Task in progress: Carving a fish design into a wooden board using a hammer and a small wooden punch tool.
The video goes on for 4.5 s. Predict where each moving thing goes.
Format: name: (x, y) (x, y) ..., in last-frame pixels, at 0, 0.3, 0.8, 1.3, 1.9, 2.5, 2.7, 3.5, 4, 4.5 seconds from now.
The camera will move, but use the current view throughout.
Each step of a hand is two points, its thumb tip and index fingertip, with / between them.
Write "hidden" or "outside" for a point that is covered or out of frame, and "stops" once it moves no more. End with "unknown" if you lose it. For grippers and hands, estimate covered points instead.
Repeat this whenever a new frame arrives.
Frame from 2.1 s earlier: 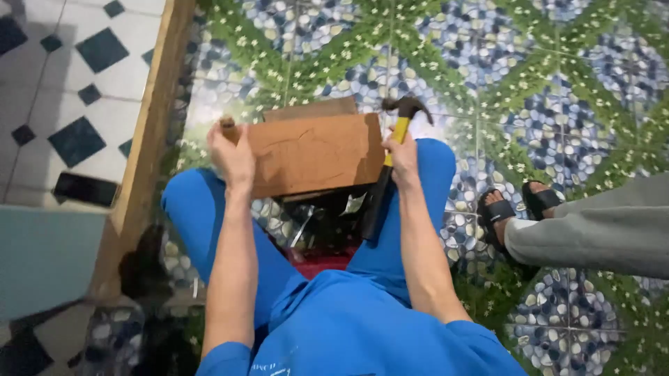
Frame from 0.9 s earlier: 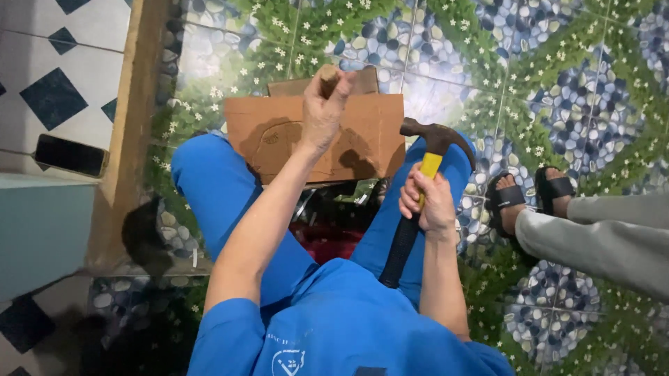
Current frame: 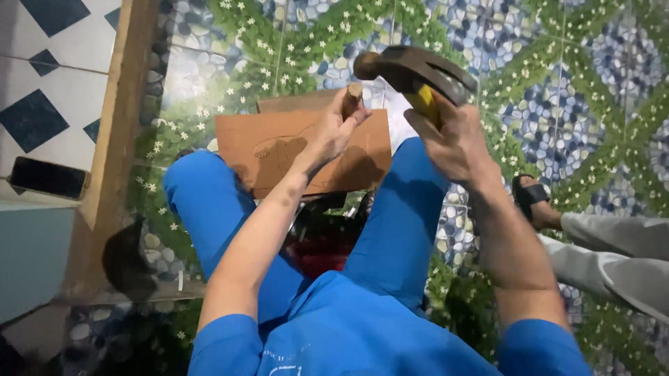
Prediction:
claw hammer with yellow and black handle: (434, 113) (438, 78) (452, 105) (412, 159) (414, 161) (421, 164) (421, 165) (420, 166) (412, 207) (412, 207)
wooden-handled chisel: (349, 107) (352, 101) (330, 94) (298, 135) (306, 114) (353, 99) (354, 100) (339, 99) (344, 121) (356, 132)
left hand: (366, 109)/(363, 105) (370, 106)/(364, 101) (351, 84)/(344, 87) (320, 134)/(317, 121) (330, 113)/(317, 108) (370, 92)/(368, 82) (372, 90)/(364, 83) (352, 88)/(347, 74) (370, 122)/(353, 130) (390, 131)/(367, 141)
right hand: (413, 113)/(416, 112) (414, 80)/(424, 76) (425, 92)/(431, 92) (403, 138)/(397, 139) (410, 143)/(403, 143) (422, 148)/(413, 144) (419, 149)/(411, 146) (417, 151)/(409, 149) (403, 194)/(398, 191) (403, 195)/(396, 189)

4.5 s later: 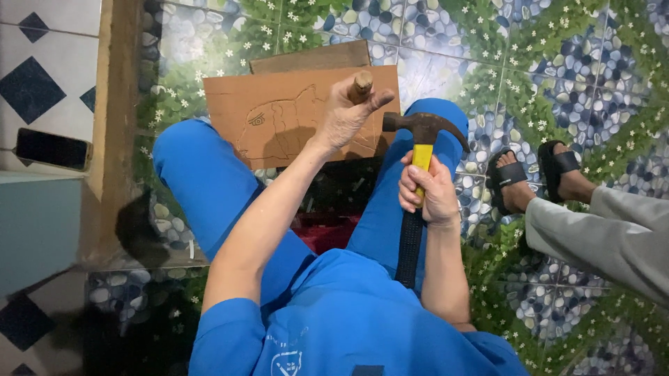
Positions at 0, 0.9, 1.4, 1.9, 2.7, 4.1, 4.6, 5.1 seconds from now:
claw hammer with yellow and black handle: (419, 180) (416, 178) (415, 178) (462, 158) (442, 159) (450, 180) (457, 174) (464, 170)
wooden-handled chisel: (355, 96) (353, 96) (358, 99) (367, 108) (369, 112) (370, 112) (382, 119) (383, 127)
left hand: (394, 94)/(368, 107) (390, 97)/(364, 109) (399, 104)/(372, 115) (396, 120)/(376, 125) (392, 120)/(374, 128) (394, 120)/(378, 129) (400, 135)/(390, 138) (406, 144)/(396, 141)
right hand: (409, 167)/(402, 160) (406, 166)/(399, 159) (403, 165)/(398, 158) (446, 146)/(441, 137) (424, 147)/(420, 142) (438, 169)/(434, 163) (444, 159)/(436, 156) (454, 158)/(447, 156)

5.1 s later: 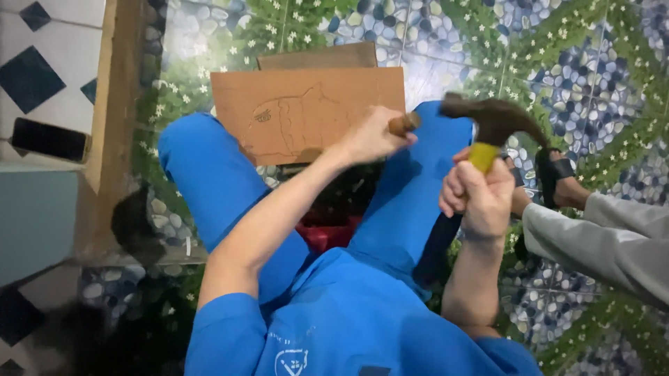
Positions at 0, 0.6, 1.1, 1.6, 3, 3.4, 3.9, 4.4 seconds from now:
claw hammer with yellow and black handle: (474, 172) (444, 170) (439, 171) (431, 172) (395, 177) (394, 176) stops
wooden-handled chisel: (391, 128) (323, 183) (324, 203) (326, 202) (355, 121) (331, 57) (304, 56) (286, 57)
left hand: (414, 146)/(403, 142) (357, 182)/(335, 131) (354, 204)/(337, 158) (355, 201)/(341, 154) (386, 133)/(364, 104) (354, 43)/(352, 42) (318, 33)/(319, 22) (307, 32)/(297, 57)
right hand: (464, 161)/(456, 158) (435, 153)/(430, 151) (429, 156)/(425, 152) (419, 159)/(417, 154) (382, 162)/(378, 157) (379, 167)/(378, 162) (375, 167)/(375, 162) (380, 161)/(376, 158)

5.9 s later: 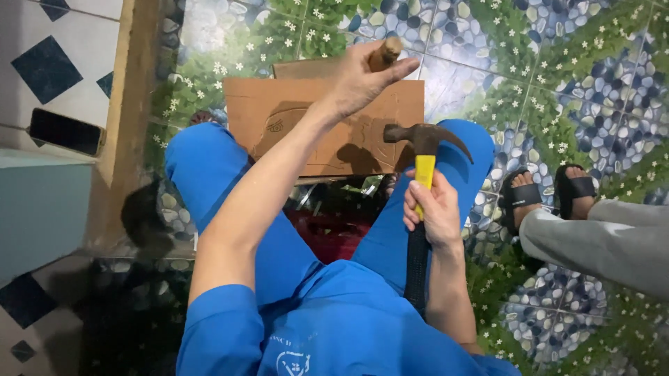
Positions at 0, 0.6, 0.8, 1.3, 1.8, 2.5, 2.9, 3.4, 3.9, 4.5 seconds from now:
claw hammer with yellow and black handle: (422, 193) (478, 207) (487, 211) (484, 211) (465, 199) (472, 208) (469, 205) (477, 201) (473, 200) (470, 199)
wooden-handled chisel: (371, 69) (391, 128) (393, 124) stops
left hand: (412, 68)/(402, 71) (436, 133)/(413, 136) (434, 127)/(416, 132) (434, 121)/(416, 126) (433, 120)/(414, 125) (424, 132)/(417, 132) (433, 119)/(417, 129) (431, 113)/(417, 123) (430, 115)/(418, 120) (431, 120)/(419, 126)
right hand: (412, 182)/(407, 175) (468, 200)/(462, 193) (479, 204)/(473, 197) (474, 206)/(469, 199) (459, 189)/(454, 187) (463, 201)/(458, 204) (460, 195)/(455, 197) (470, 191)/(467, 191) (464, 189)/(460, 190) (461, 192)/(457, 191)

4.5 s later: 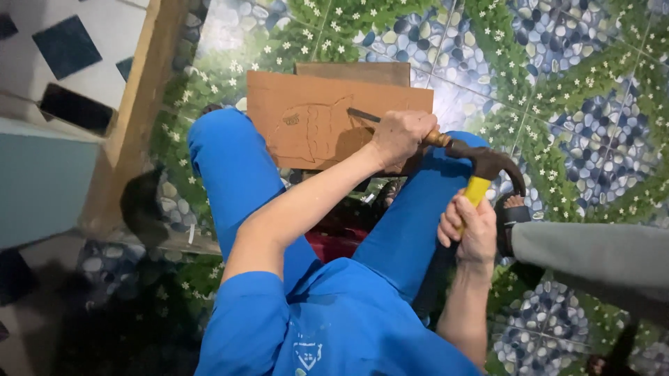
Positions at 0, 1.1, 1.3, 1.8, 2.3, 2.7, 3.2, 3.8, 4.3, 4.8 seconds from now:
claw hammer with yellow and black handle: (468, 205) (472, 205) (471, 204) (471, 212) (465, 219) (464, 223) (468, 227) (466, 223) (465, 219) (474, 217)
wooden-handled chisel: (400, 127) (400, 134) (400, 133) (400, 134) (397, 138) (394, 140) (387, 143) (348, 150) (335, 162) (379, 157)
left hand: (437, 129)/(425, 134) (428, 149)/(425, 143) (430, 146)/(427, 142) (432, 148)/(425, 144) (424, 146)/(419, 148) (418, 153)/(417, 152) (406, 166)/(406, 161) (390, 137)/(358, 99) (381, 164)/(352, 119) (418, 169)/(404, 171)
right hand: (460, 198)/(457, 197) (468, 197)/(461, 197) (467, 197)/(460, 197) (465, 205)/(461, 204) (458, 214)/(454, 215) (457, 217)/(453, 219) (462, 217)/(457, 218) (460, 214)/(456, 215) (458, 212)/(453, 213) (468, 209)/(459, 209)

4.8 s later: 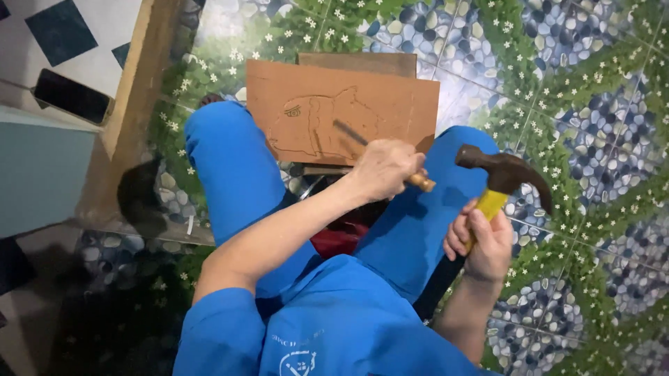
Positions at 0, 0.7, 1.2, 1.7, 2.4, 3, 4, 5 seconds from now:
claw hammer with yellow and black handle: (481, 219) (461, 230) (460, 233) (463, 234) (457, 231) (461, 241) (458, 234) (461, 241)
wooden-handled chisel: (385, 156) (394, 144) stops
left hand: (425, 168)/(410, 170) (419, 161)/(413, 158) (422, 153)/(417, 155) (429, 152)/(415, 154) (423, 155)/(413, 152) (419, 153)/(418, 151) (422, 158)/(417, 159) (428, 150)/(415, 154)
right hand: (476, 211)/(466, 211) (452, 222)/(446, 227) (449, 225)/(445, 231) (452, 228)/(448, 232) (448, 226)/(442, 232) (450, 234)/(447, 240) (451, 226)/(443, 233) (450, 233)/(447, 239)

